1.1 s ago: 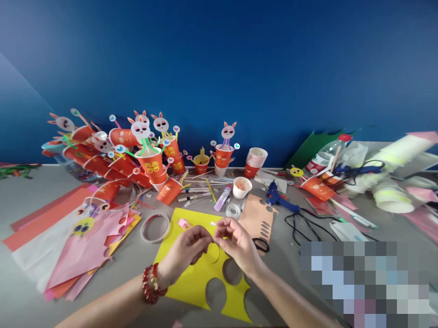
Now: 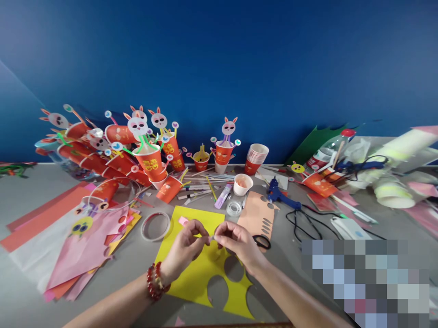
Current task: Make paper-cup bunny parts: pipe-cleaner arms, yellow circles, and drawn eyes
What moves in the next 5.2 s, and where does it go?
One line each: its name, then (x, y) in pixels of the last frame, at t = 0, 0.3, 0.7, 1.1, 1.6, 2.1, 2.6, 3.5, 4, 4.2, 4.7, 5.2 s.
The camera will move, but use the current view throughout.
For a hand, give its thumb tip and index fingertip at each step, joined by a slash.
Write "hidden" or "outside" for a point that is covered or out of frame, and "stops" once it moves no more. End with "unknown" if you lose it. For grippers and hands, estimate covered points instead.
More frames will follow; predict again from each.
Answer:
small pink paper circle: (210, 239) (211, 238) (211, 239) (211, 238) (213, 235) (212, 238) (211, 242) (213, 232) (216, 232) (216, 230) (218, 232) (217, 234)
small piece of white double-sided tape: (212, 238) (212, 237) (212, 239) (212, 238) (214, 235) (212, 238) (211, 242) (215, 232) (217, 232) (216, 230) (218, 231) (218, 234)
left hand: (210, 236)/(206, 237) (209, 238)/(209, 242) (214, 238)/(208, 243) (212, 235)/(208, 242) (208, 235)/(210, 235) (213, 237)/(208, 242) (211, 237)/(207, 243) (209, 232)/(213, 234) (208, 233)/(215, 233) (207, 233)/(215, 232) (210, 237)/(218, 233) (211, 236)/(216, 236)
right hand: (215, 235)/(217, 237) (214, 237)/(216, 237) (212, 239)/(215, 239) (213, 237)/(216, 239) (216, 233)/(218, 235) (212, 236)/(215, 238) (215, 240)/(216, 246) (219, 231)/(222, 228) (221, 233)/(222, 228) (218, 232)/(223, 224) (220, 231)/(225, 223) (220, 232)/(224, 228)

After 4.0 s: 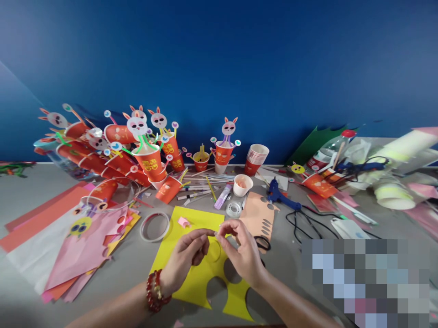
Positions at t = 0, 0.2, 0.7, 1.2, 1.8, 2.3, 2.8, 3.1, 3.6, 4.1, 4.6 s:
small pink paper circle: (216, 233) (215, 231) (217, 233) (217, 235) (198, 259) hidden hidden hidden hidden hidden hidden
small piece of white double-sided tape: (216, 233) (216, 231) (218, 232) (218, 235) (207, 224) (216, 219) (218, 218) (214, 217) stops
left hand: (207, 234)/(215, 234) (207, 234)/(215, 233) (210, 238)/(218, 235) (210, 237)/(216, 237) (198, 220)/(211, 229) (206, 230)/(212, 238) (210, 234)/(205, 242) (212, 237)/(207, 244) (213, 238)/(209, 246) stops
right hand: (220, 234)/(222, 229) (218, 233)/(222, 225) (220, 232)/(225, 224) (220, 234)/(224, 229) (216, 246)/(208, 226) (221, 240)/(215, 222) (219, 242)/(217, 220) stops

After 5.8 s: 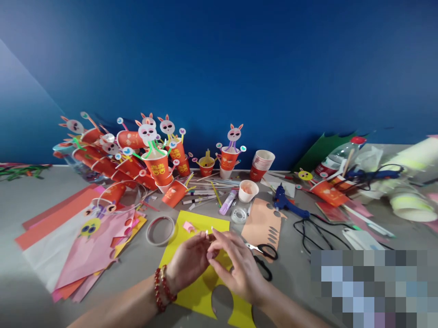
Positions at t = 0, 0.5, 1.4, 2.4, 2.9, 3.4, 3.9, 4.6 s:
small piece of white double-sided tape: (210, 229) (209, 230) (222, 217) hidden hidden hidden hidden hidden
left hand: (207, 235)/(208, 236) (207, 234)/(208, 235) (218, 241)/(212, 245) (214, 240)/(210, 245) (216, 239)/(211, 244) (218, 242)/(212, 246) (220, 244)/(212, 250) (218, 242)/(210, 250)
right hand: (217, 255)/(213, 229) (219, 253)/(211, 229) (221, 244)/(222, 218) (216, 240)/(216, 244) (216, 240)/(216, 244) (218, 241)/(218, 243) (216, 241)/(219, 248) (218, 241)/(221, 246)

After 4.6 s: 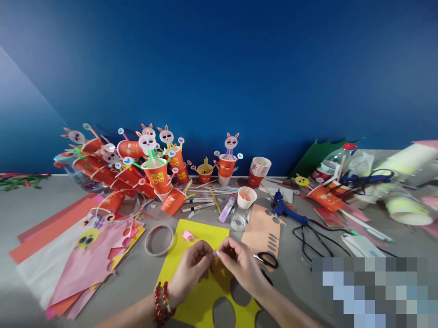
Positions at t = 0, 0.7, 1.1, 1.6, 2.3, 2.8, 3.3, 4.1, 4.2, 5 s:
small pink paper circle: (215, 253) (216, 255) (216, 255) (215, 253) (206, 241) (208, 247) (207, 247) (232, 240) (232, 238) (224, 258)
left hand: (218, 251)/(210, 259) (219, 253)/(212, 261) (218, 256)/(212, 262) (217, 249)/(210, 259) (205, 242)/(202, 248) (208, 248)/(205, 251) (207, 248)/(205, 251) (216, 249)/(213, 255) (216, 249)/(213, 255) (214, 264)/(223, 265)
right hand: (218, 250)/(221, 255) (222, 254)/(218, 260) (223, 254)/(220, 262) (235, 235)/(237, 246) (216, 259)/(210, 257) (215, 258)/(211, 260) (220, 255)/(219, 261) (231, 238)/(238, 245) (232, 238)/(239, 243) (223, 255)/(226, 259)

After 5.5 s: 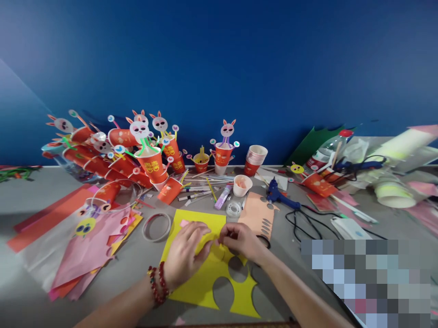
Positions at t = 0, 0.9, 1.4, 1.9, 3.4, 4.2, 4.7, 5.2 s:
left hand: (209, 241)/(214, 236) (218, 293)/(218, 257) (215, 298)/(214, 259) (215, 297)/(214, 259) (214, 293)/(218, 251) (213, 241)/(211, 245) (210, 234)/(209, 241) (215, 239)/(209, 246)
right hand: (222, 241)/(221, 244) (216, 237)/(221, 241) (211, 242)/(216, 245) (212, 240)/(216, 244) (219, 235)/(214, 239) (214, 236)/(213, 231) (221, 237)/(215, 241) (217, 239)/(215, 241)

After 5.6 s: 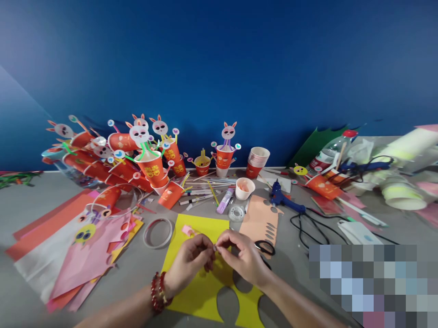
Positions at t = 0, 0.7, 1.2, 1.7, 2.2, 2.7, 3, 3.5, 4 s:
right hand: (221, 247)/(219, 251) (220, 248)/(219, 252) (220, 248)/(219, 253) (221, 248)/(219, 255) (229, 235)/(231, 244) (234, 226)/(234, 230) (220, 246)/(220, 252) stops

